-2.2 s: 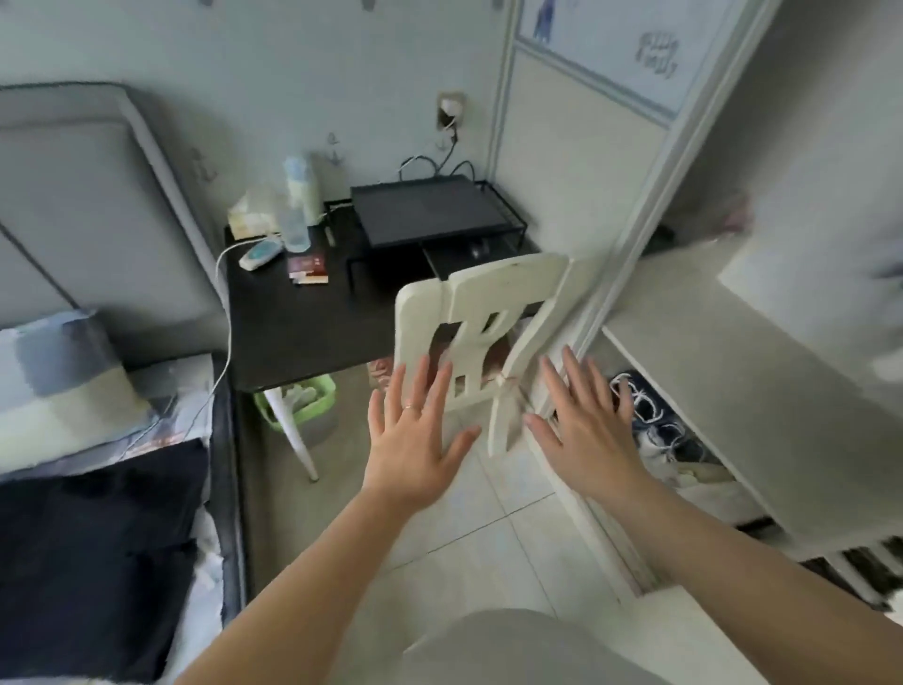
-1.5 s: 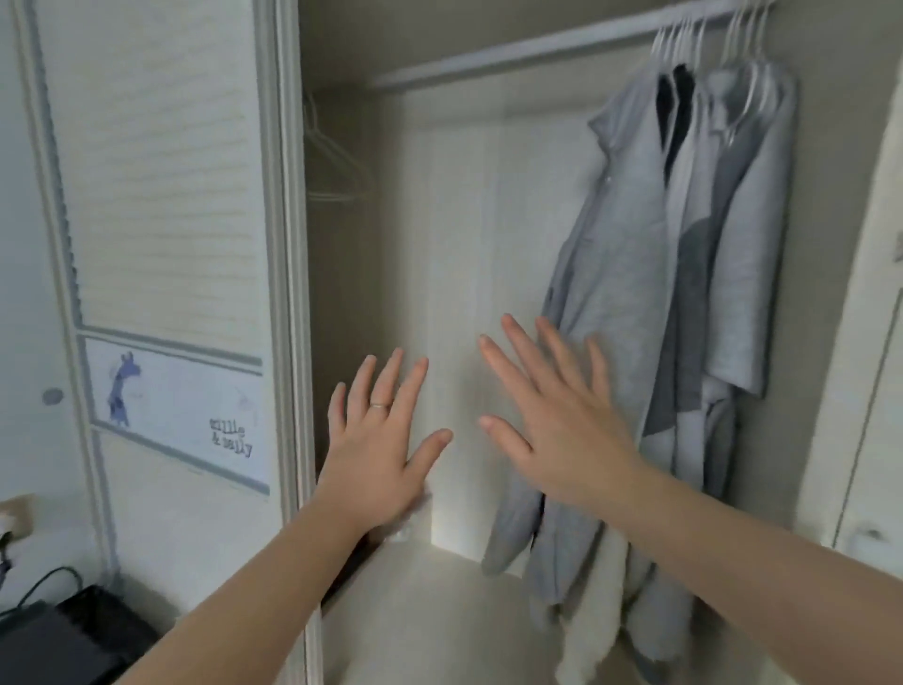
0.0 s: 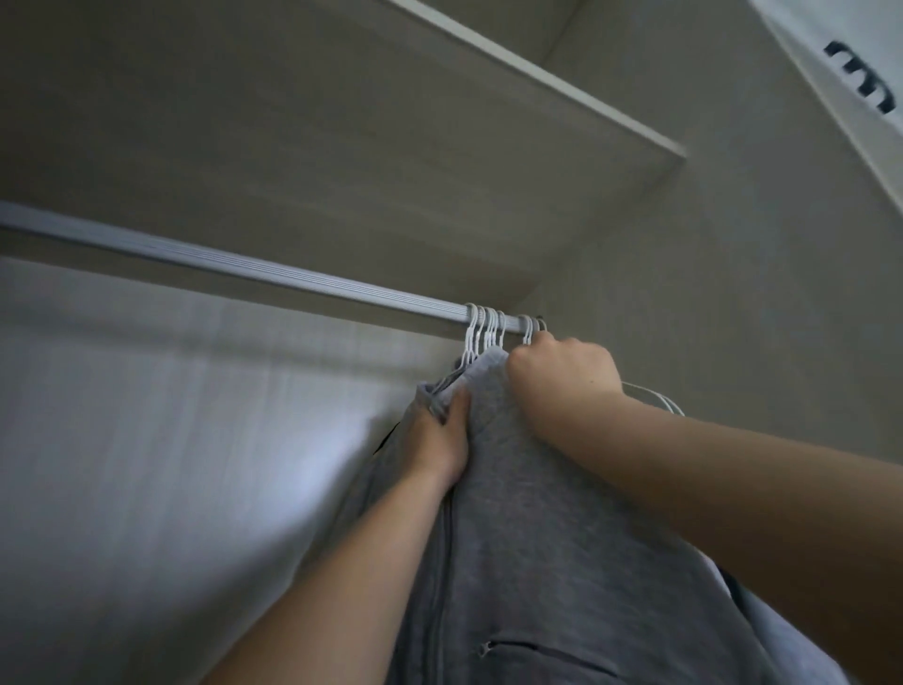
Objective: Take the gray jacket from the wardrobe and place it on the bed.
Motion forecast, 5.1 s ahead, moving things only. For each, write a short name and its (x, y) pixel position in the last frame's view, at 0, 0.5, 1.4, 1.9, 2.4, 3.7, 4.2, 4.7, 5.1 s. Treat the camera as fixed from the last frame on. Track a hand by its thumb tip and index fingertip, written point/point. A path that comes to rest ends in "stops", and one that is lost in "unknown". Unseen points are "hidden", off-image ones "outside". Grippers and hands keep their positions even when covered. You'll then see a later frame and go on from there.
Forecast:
gray zip jacket on hanger: (550, 579) (529, 573) outside hidden hidden hidden hidden hidden hidden
left hand: (461, 385)/(449, 396) (448, 385)/(446, 399) (627, 307)/(496, 284) unknown
right hand: (531, 368)/(521, 358) (514, 349)/(525, 349) (802, 239)/(798, 249) unknown

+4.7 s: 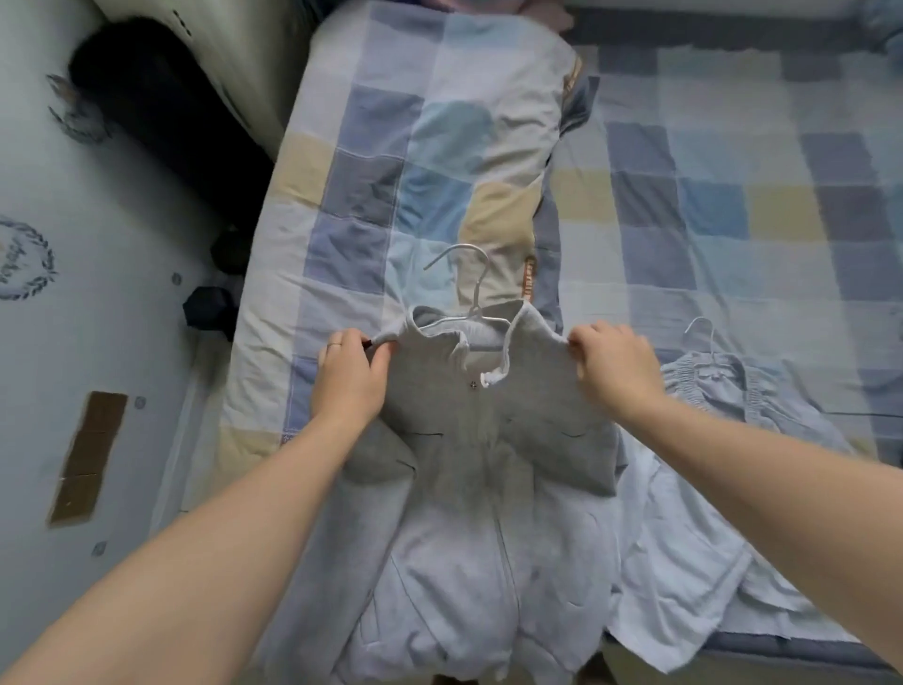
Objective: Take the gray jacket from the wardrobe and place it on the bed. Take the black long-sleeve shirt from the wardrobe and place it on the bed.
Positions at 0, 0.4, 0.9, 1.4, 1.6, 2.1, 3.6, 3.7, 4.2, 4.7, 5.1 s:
gray zip jacket on hanger: (459, 516) (468, 465) (463, 499) stops
left hand: (382, 341)/(365, 351) (396, 323)/(378, 321) (470, 414)/(437, 361) (676, 647)/(647, 513) outside/(883, 665) outside unknown
right hand: (582, 351)/(573, 346) (512, 334)/(519, 304) (531, 422)/(550, 367) (765, 654)/(852, 589) outside unknown

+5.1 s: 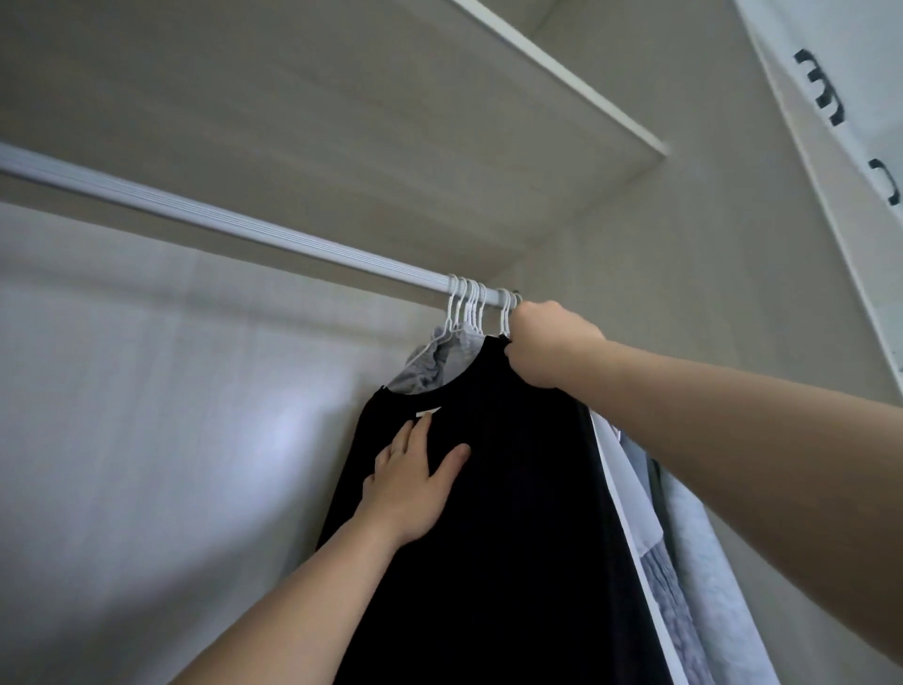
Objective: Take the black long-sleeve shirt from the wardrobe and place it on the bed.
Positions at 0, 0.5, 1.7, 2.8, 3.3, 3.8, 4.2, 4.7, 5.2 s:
black long-sleeve shirt on hanger: (487, 544) (459, 551) outside hidden hidden hidden hidden hidden hidden
left hand: (462, 445)/(429, 409) (453, 435)/(415, 406) (691, 363)/(644, 340) unknown
right hand: (518, 342)/(524, 338) (505, 326)/(512, 330) outside unknown

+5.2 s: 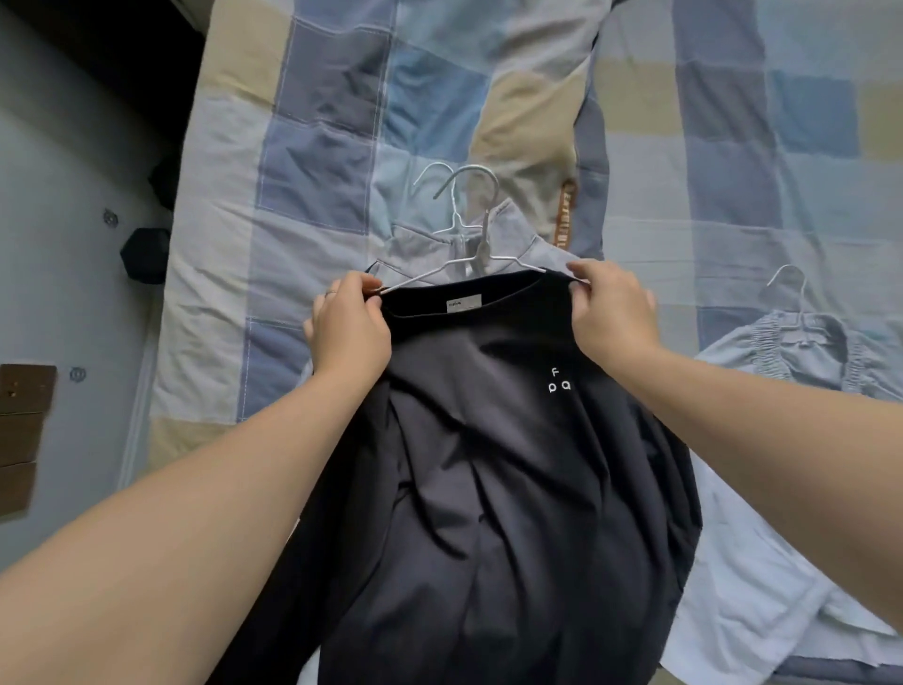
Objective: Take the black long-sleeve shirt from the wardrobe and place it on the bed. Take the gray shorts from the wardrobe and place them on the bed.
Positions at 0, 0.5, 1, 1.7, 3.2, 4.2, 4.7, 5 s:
black long-sleeve shirt on hanger: (487, 487) (424, 486) stops
left hand: (366, 297)/(371, 285) (466, 418)/(429, 336) outside/(623, 678) unknown
right hand: (579, 280)/(572, 262) (567, 422)/(593, 336) outside unknown

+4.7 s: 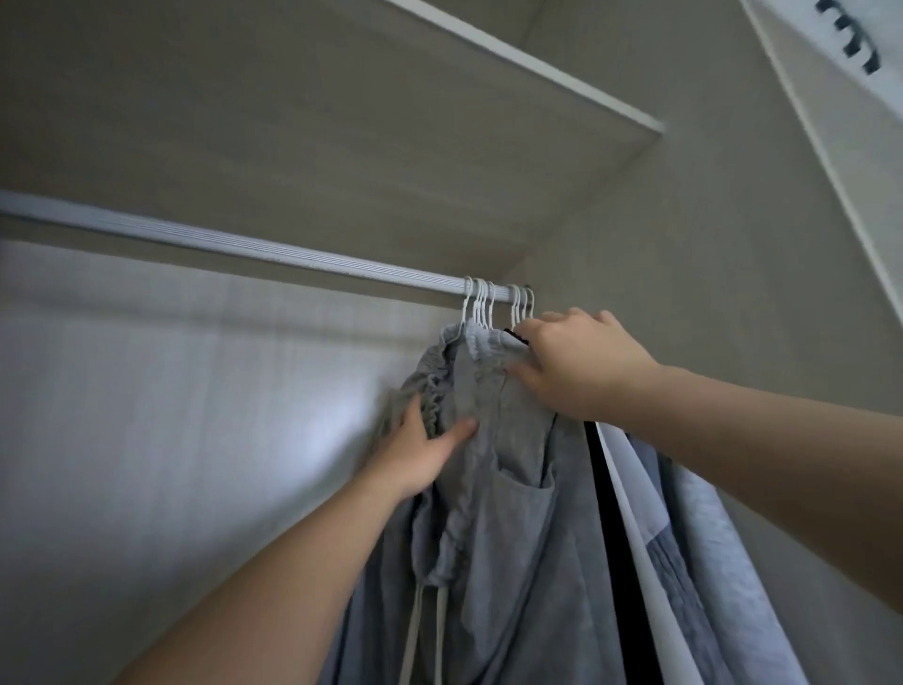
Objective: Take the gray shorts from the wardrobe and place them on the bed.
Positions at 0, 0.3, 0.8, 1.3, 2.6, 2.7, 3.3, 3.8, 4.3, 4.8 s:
gray drawstring shorts on hanger: (480, 523) (493, 515) (486, 510) (596, 545) hidden hidden hidden hidden hidden hidden
left hand: (482, 414)/(426, 383) (487, 413)/(440, 396) (474, 397)/(434, 376) (459, 357)/(460, 352) unknown
right hand: (508, 357)/(526, 344) (545, 350)/(538, 353) (521, 314)/(522, 310) (660, 298)/(677, 301) unknown

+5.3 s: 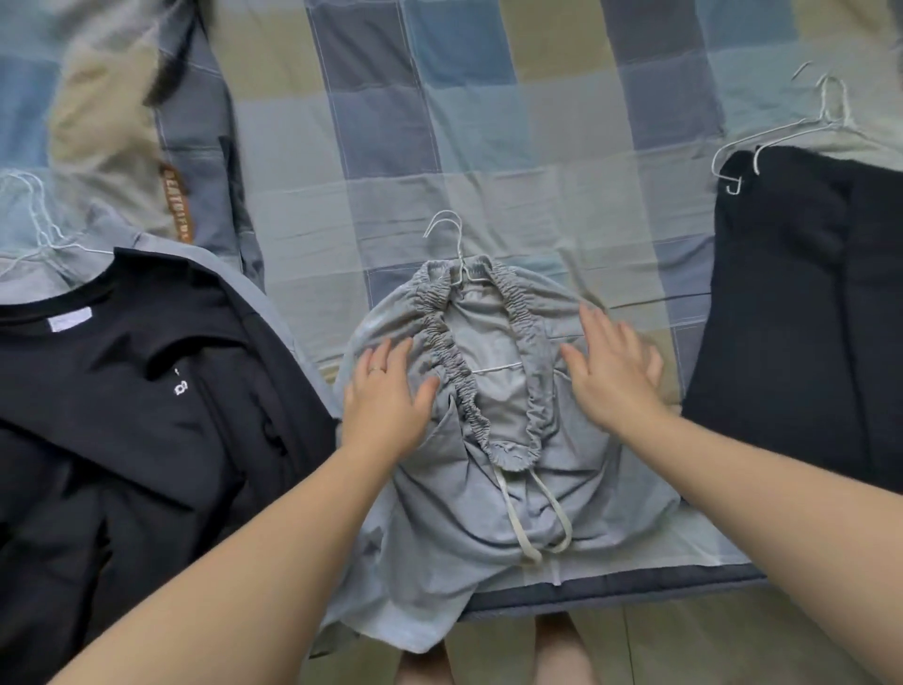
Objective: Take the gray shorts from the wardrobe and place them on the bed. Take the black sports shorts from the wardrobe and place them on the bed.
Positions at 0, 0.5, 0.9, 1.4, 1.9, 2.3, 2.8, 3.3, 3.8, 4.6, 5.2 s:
left hand: (432, 372)/(408, 336) (484, 616)/(450, 485) outside unknown
right hand: (566, 342)/(582, 305) (610, 554)/(662, 467) outside unknown

